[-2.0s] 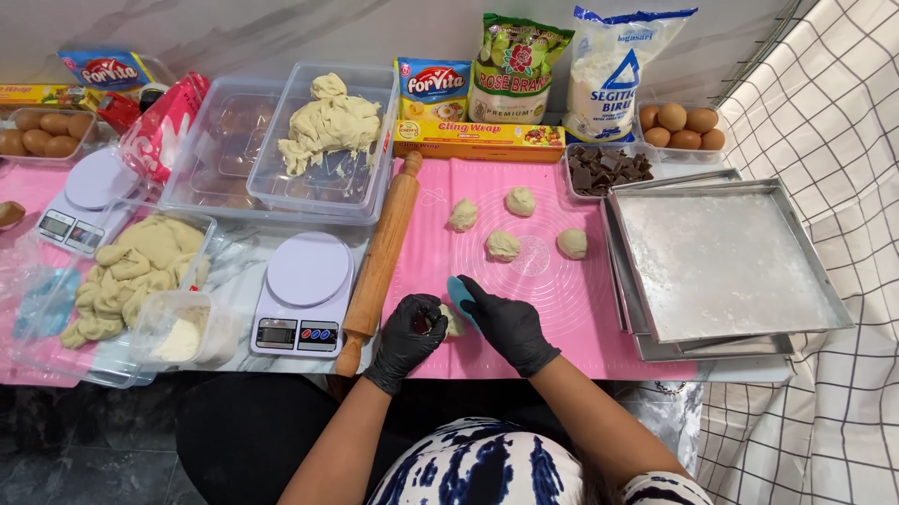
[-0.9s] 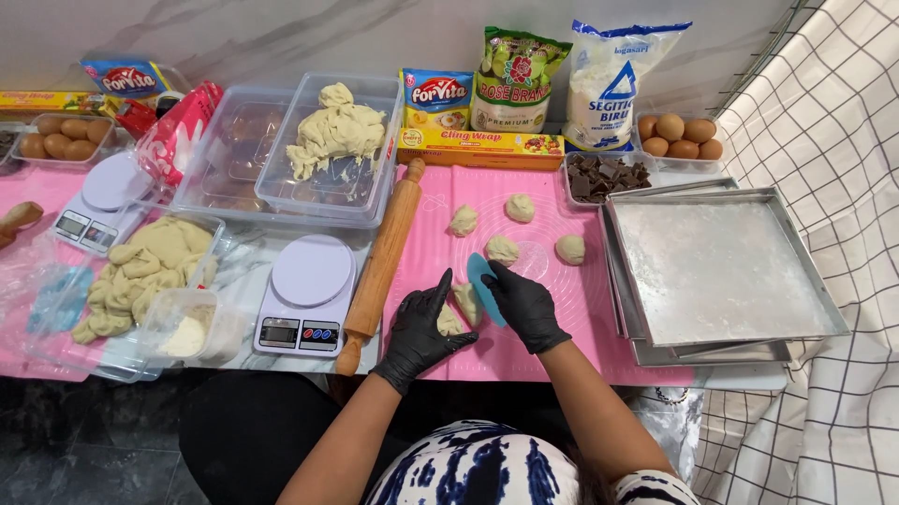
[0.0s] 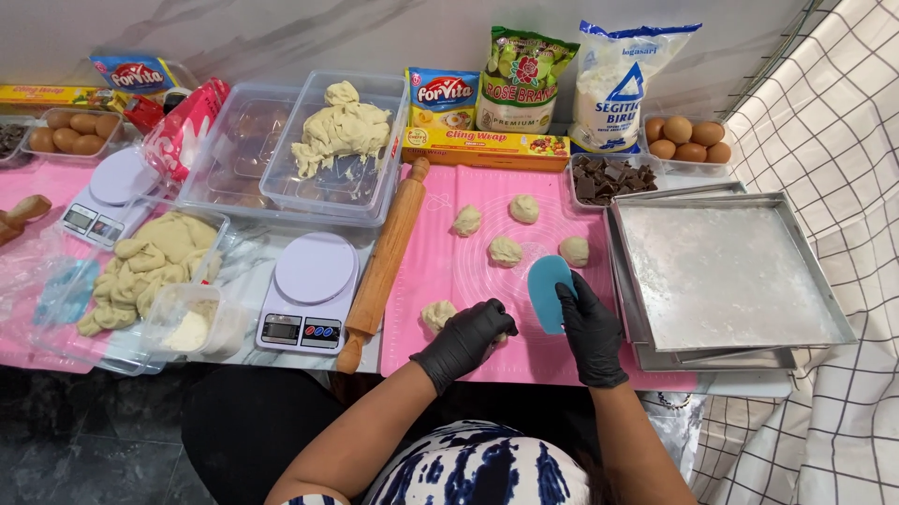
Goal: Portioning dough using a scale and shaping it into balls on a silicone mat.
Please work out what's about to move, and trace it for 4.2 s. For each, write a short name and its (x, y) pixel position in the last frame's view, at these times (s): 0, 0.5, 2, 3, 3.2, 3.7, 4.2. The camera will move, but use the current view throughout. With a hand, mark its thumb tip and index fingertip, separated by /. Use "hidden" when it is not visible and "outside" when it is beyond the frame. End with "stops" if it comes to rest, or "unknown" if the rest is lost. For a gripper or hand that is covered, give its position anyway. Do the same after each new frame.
small dough piece: (499, 334) (450, 284) (318, 259) (324, 265) stops
left hand: (504, 341)/(509, 332) (451, 285)/(434, 269) (312, 255)/(314, 239) (315, 243)/(308, 215) (307, 234)/(298, 208) (282, 243)/(269, 222) (279, 254)/(266, 240)
right hand: (556, 294)/(572, 278) (553, 298)/(560, 266) (536, 300)/(534, 276) (537, 298)/(535, 275) (539, 298)/(536, 274) (547, 299)/(547, 273) (533, 329)/(552, 279)

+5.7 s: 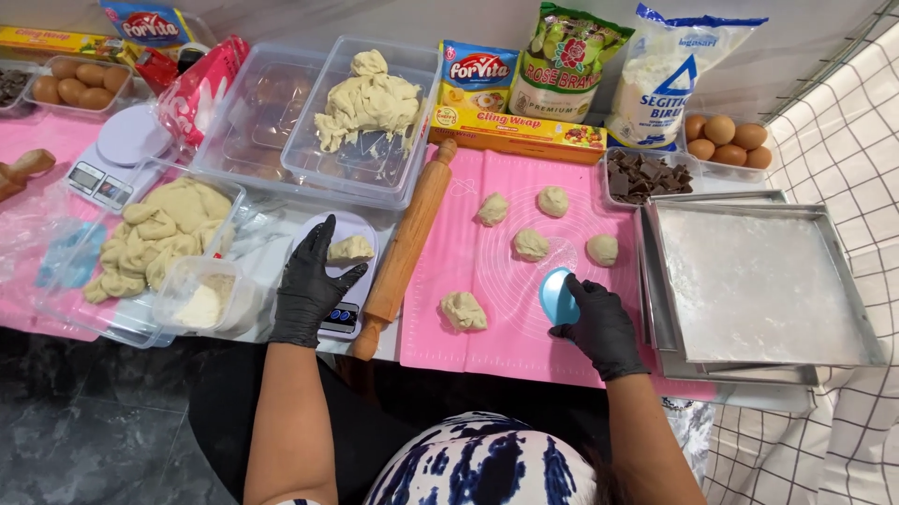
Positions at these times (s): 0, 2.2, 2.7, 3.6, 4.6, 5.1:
small dough piece: (350, 248) (497, 330) (481, 344) (475, 240) (476, 248) (476, 248)
left hand: (367, 265)/(333, 219) (487, 325)/(512, 303) (445, 310)/(465, 280) (414, 297)/(352, 257) (474, 331)/(449, 273) (471, 330)/(454, 279)
right hand: (552, 328)/(568, 271) (514, 333)/(529, 290) (479, 353)/(470, 322) (464, 244)/(464, 208) (548, 328)/(578, 261) (558, 319)/(589, 259)

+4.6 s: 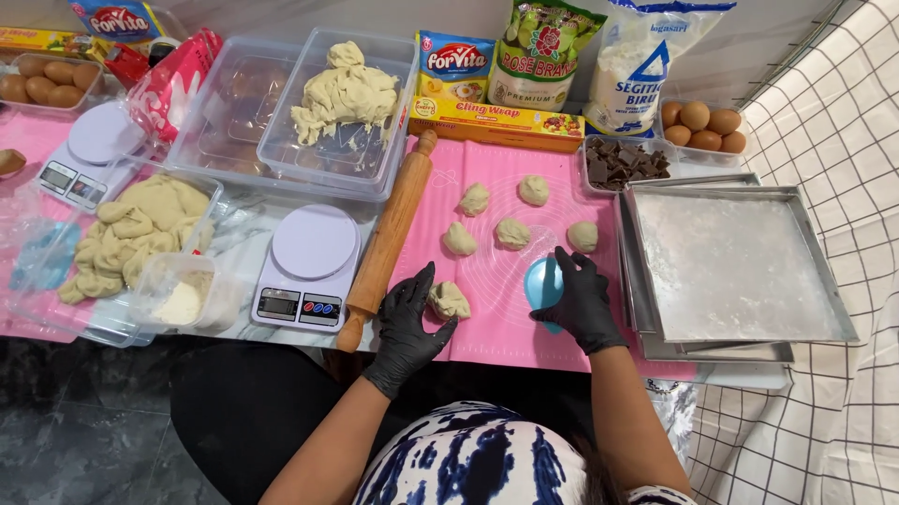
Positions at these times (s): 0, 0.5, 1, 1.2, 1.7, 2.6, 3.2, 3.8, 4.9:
blue plastic dough scraper: (546, 292) (552, 298) (493, 294) (478, 298) (466, 298) (454, 289) (454, 289) hidden (439, 282)
small dough piece: (449, 300) (447, 304) (443, 302) (437, 302) (433, 301) (434, 302) (434, 300) (425, 302) (431, 307)
left hand: (458, 324)/(431, 268) (455, 323)/(437, 273) (449, 327)/(438, 276) (455, 325)/(446, 284) (449, 332)/(440, 283) (446, 321)/(437, 288) (438, 319)/(431, 297) (438, 320)/(431, 296) (455, 330)/(437, 285)
right hand: (532, 319)/(559, 251) (539, 309)/(569, 249) (499, 293)/(521, 237) (484, 298)/(504, 244) (470, 299)/(483, 244) (462, 292)/(466, 241) (455, 282)/(458, 239) (436, 293)/(435, 245) (449, 288)/(441, 250)

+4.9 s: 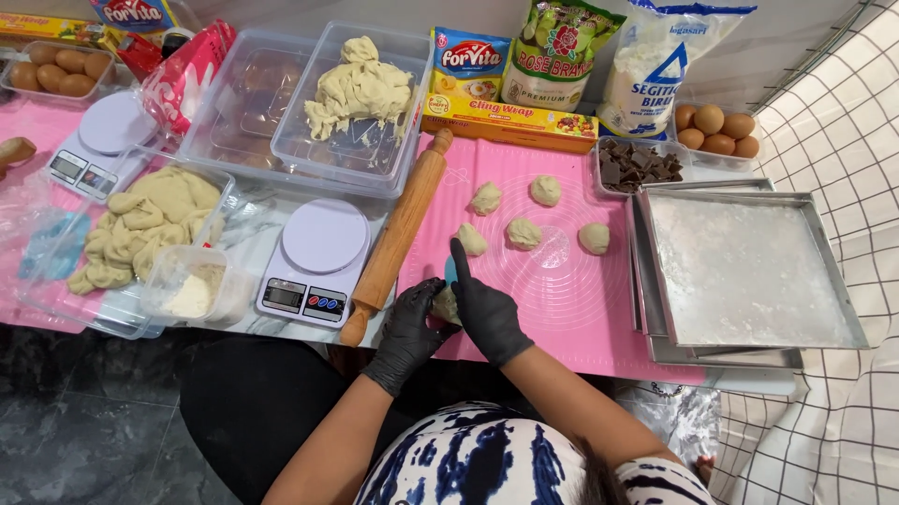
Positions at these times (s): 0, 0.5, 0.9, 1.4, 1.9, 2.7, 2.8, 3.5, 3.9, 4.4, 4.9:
blue plastic dough scraper: (452, 278) (452, 277) (453, 277) (455, 280) (458, 283) (455, 283) (450, 280) (467, 290) (516, 282) (546, 272) (568, 267)
left hand: (463, 327)/(445, 282) (459, 318)/(444, 287) (455, 322)/(441, 286) (457, 318)/(441, 289) (458, 318)/(443, 290) (456, 315)/(440, 288) (456, 316)/(439, 287) (450, 309)/(433, 288) (458, 318)/(439, 288) (470, 331)/(439, 285) (471, 323)/(434, 268)
right hand: (459, 285)/(453, 246) (421, 256)/(428, 247) (460, 287)/(455, 248) (429, 260)/(432, 238) (465, 292)/(459, 260) (464, 299)/(457, 270) (457, 290)/(453, 266) (467, 284)/(473, 241) (515, 269)/(538, 231) (551, 266)/(578, 229) (582, 250)/(617, 222)

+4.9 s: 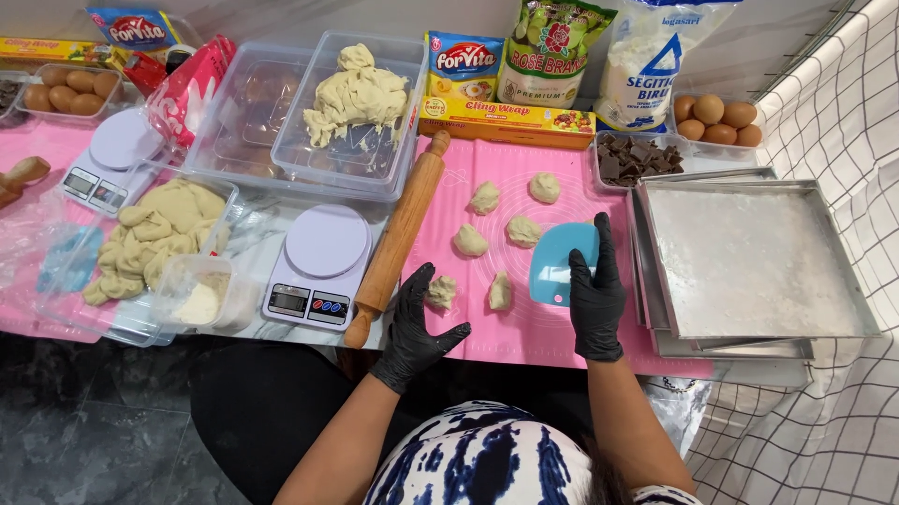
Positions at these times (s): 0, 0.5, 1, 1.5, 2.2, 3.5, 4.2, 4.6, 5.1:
blue plastic dough scraper: (563, 264) (562, 276) (562, 273) (561, 275) (556, 273) (557, 272) (505, 281) (488, 279) (471, 273)
small dough piece: (441, 292) (442, 293) (335, 238) stops
left hand: (470, 322)/(431, 269) (455, 304)/(448, 269) (359, 238)/(340, 216) (262, 226)/(254, 186) (245, 232)/(235, 228) (317, 254)/(286, 224) (501, 314)/(488, 290) (497, 313)/(489, 294) (493, 315)/(486, 299)
right hand: (576, 246)/(610, 216) (577, 259)/(607, 236) (579, 256)/(608, 236) (576, 253)/(605, 234) (573, 256)/(600, 235) (577, 259)/(602, 237) (516, 284)/(508, 260) (504, 283)/(490, 261) (482, 306)/(468, 258)

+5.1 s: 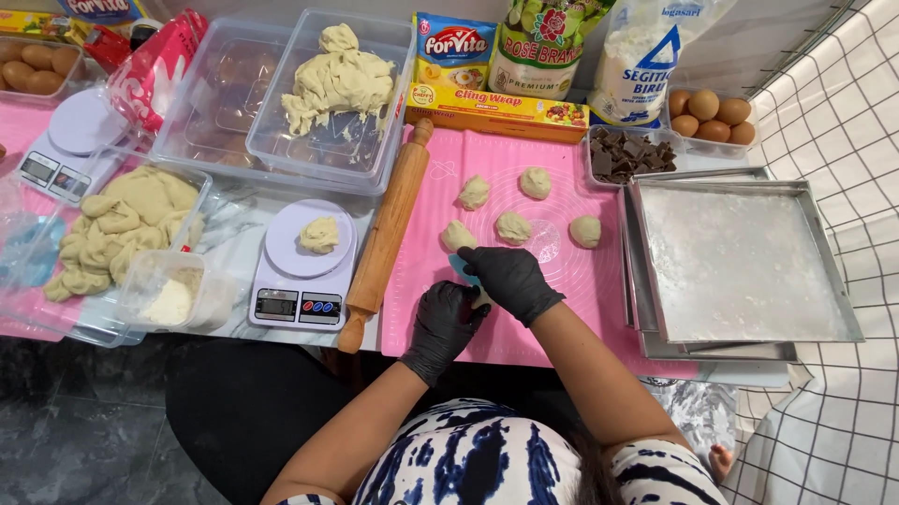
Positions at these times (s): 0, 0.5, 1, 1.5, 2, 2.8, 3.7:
blue plastic dough scraper: (462, 268) (463, 269) (482, 281) (463, 264) (489, 276) (538, 280) (535, 280)
left hand: (484, 310)/(477, 294) (483, 309)/(476, 295) (484, 311)/(477, 294) (479, 312)/(474, 298) (483, 311)/(471, 298) (483, 297)/(475, 288) (498, 286)/(495, 271)
right hand: (473, 302)/(459, 252) (475, 289)/(465, 262) (497, 288)/(493, 270) (465, 282)/(466, 254) (500, 283)/(507, 266) (552, 275)/(567, 267) (546, 280)/(556, 269)

